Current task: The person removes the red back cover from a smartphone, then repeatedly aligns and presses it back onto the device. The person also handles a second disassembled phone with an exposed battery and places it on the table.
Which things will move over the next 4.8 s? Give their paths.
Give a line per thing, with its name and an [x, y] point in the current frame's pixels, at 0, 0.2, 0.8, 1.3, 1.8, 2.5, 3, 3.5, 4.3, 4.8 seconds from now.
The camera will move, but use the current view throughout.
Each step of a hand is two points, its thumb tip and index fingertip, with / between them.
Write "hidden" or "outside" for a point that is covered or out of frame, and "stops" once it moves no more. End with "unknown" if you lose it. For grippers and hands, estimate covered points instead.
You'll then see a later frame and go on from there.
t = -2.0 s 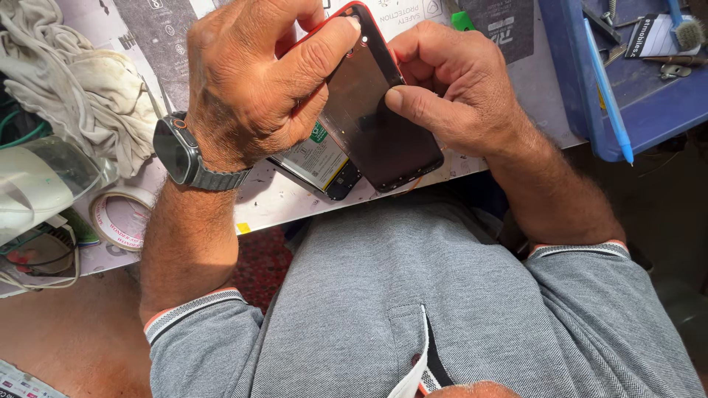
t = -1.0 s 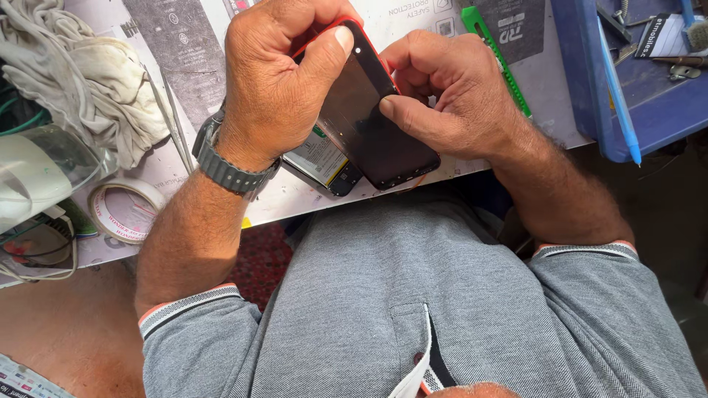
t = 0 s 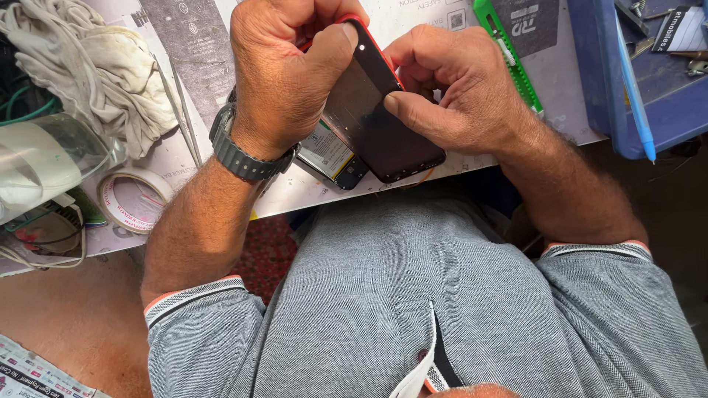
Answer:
red phone back cover: [370, 102] [369, 102] [369, 103] [375, 101] [375, 102] [375, 102] [381, 99] [387, 91] [389, 85] [381, 85]
left hand: [341, 28]/[357, 36] [341, 27]/[357, 28] [346, 23]/[357, 21] [343, 21]/[358, 12] [340, 24]/[357, 21] [347, 19]/[352, 24] [353, 22]/[360, 19] [297, 40]/outside [259, 3]/outside [339, 17]/outside
right hand: [391, 99]/[384, 76] [390, 100]/[384, 77] [394, 102]/[382, 75] [400, 104]/[382, 75] [403, 103]/[383, 73] [399, 103]/[379, 73] [404, 100]/[393, 73] [412, 87]/[395, 58] [416, 84]/[399, 55] [403, 88]/[390, 60]

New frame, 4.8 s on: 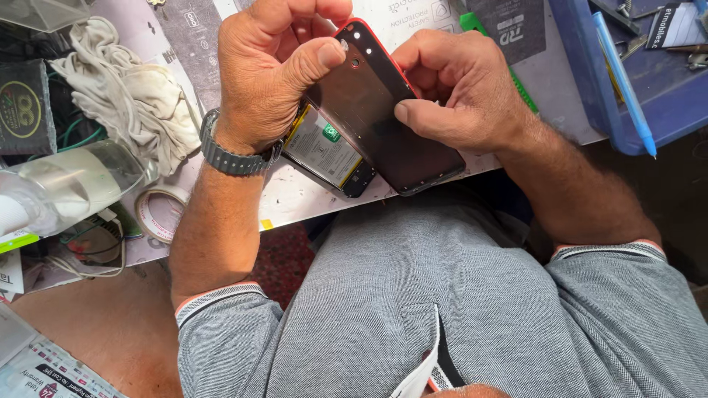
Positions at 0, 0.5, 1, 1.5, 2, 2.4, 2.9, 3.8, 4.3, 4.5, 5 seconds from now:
red phone back cover: [382, 109] [381, 110] [380, 109] [377, 110] [375, 111] [375, 111] [375, 110] [373, 112] [381, 96] [388, 91] [387, 89]
left hand: [338, 54]/[335, 15] [347, 48]/[337, 34] [347, 47]/[339, 37] [348, 49]/[340, 42] [349, 49]/[341, 44] [347, 51]/[342, 43] [348, 50]/[342, 46] [348, 41]/[345, 36] [350, 19]/[348, 22] [359, 22]/[355, 11] [361, 22]/[356, 16]
right hand: [405, 110]/[390, 86] [404, 112]/[388, 86] [403, 111]/[386, 87] [399, 111]/[387, 87] [398, 113]/[387, 88] [397, 114]/[386, 88] [398, 113]/[385, 87] [378, 100]/[373, 80] [370, 19]/[383, 51] [382, 22]/[385, 43] [385, 21]/[379, 27]

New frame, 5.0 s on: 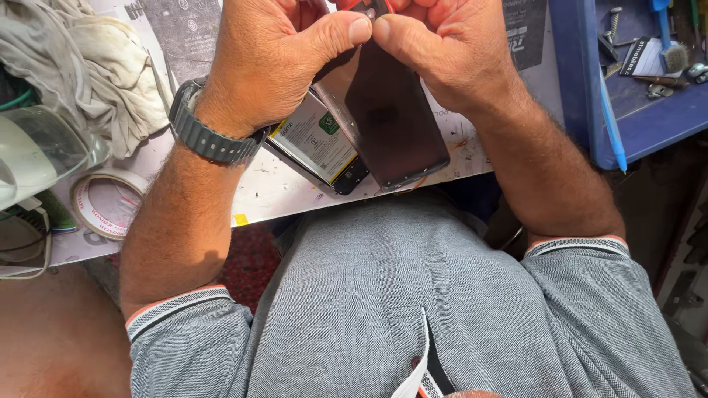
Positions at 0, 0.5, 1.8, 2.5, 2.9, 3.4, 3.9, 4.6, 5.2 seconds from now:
red phone back cover: [379, 95] [378, 106] [376, 95] [370, 100] [371, 102] [364, 103] [360, 100] [363, 87] [365, 85]
left hand: [362, 24]/[356, 16] [351, 31]/[366, 19] [352, 20]/[363, 12] [367, 9]/[374, 10] [362, 16]/[366, 15] [360, 21]/[350, 35] [347, 19]/[356, 10] [335, 11]/[345, 1] [335, 21]/[342, 14]
right hand: [382, 26]/[375, 31] [388, 35]/[371, 28] [400, 29]/[386, 21] [379, 40]/[380, 26] [382, 47]/[375, 30] [375, 54]/[371, 38] [374, 44]/[373, 19] [385, 18]/[374, 3] [376, 15]/[378, 14]

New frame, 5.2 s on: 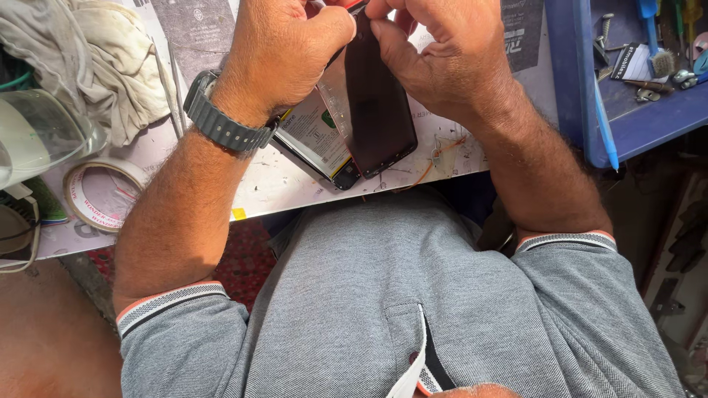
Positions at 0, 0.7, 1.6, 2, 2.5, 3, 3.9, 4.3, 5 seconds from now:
red phone back cover: [365, 88] [365, 92] [359, 116] [360, 116] [361, 119] [363, 108] [366, 105] [370, 100] [379, 93]
tiny camera lens piece: hidden hidden outside outside outside outside outside [383, 15] outside
left hand: [337, 26]/[344, 20] [329, 14]/[324, 27] [338, 31]/[358, 26] [342, 33]/[361, 28] [344, 36]/[364, 31] [342, 26]/[358, 24] [351, 24]/[363, 28] [351, 20]/[361, 16] [363, 11]/outside
right hand: [378, 21]/[381, 20] [375, 18]/[376, 9] outside/[423, 17] outside/[427, 18] outside/[427, 2] outside/[433, 10] outside/[433, 8] [393, 13]/[404, 13] outside/[419, 3]

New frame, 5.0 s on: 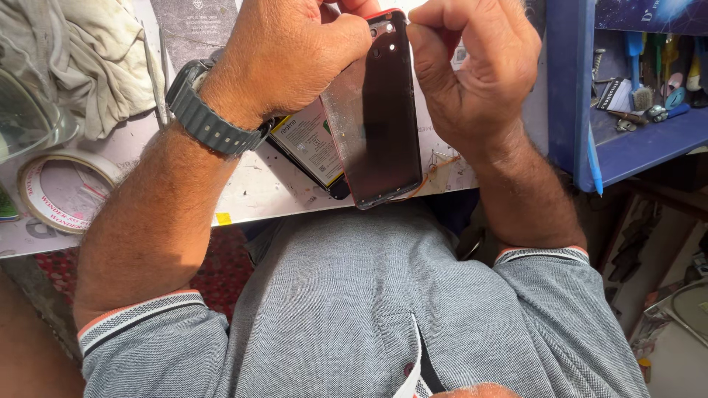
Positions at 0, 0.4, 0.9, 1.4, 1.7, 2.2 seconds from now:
right hand: [401, 25]/[422, 31] [399, 31]/[417, 31] [400, 30]/[417, 34] [398, 31]/[414, 28] [426, 24]/[424, 36] [437, 15]/[440, 48]

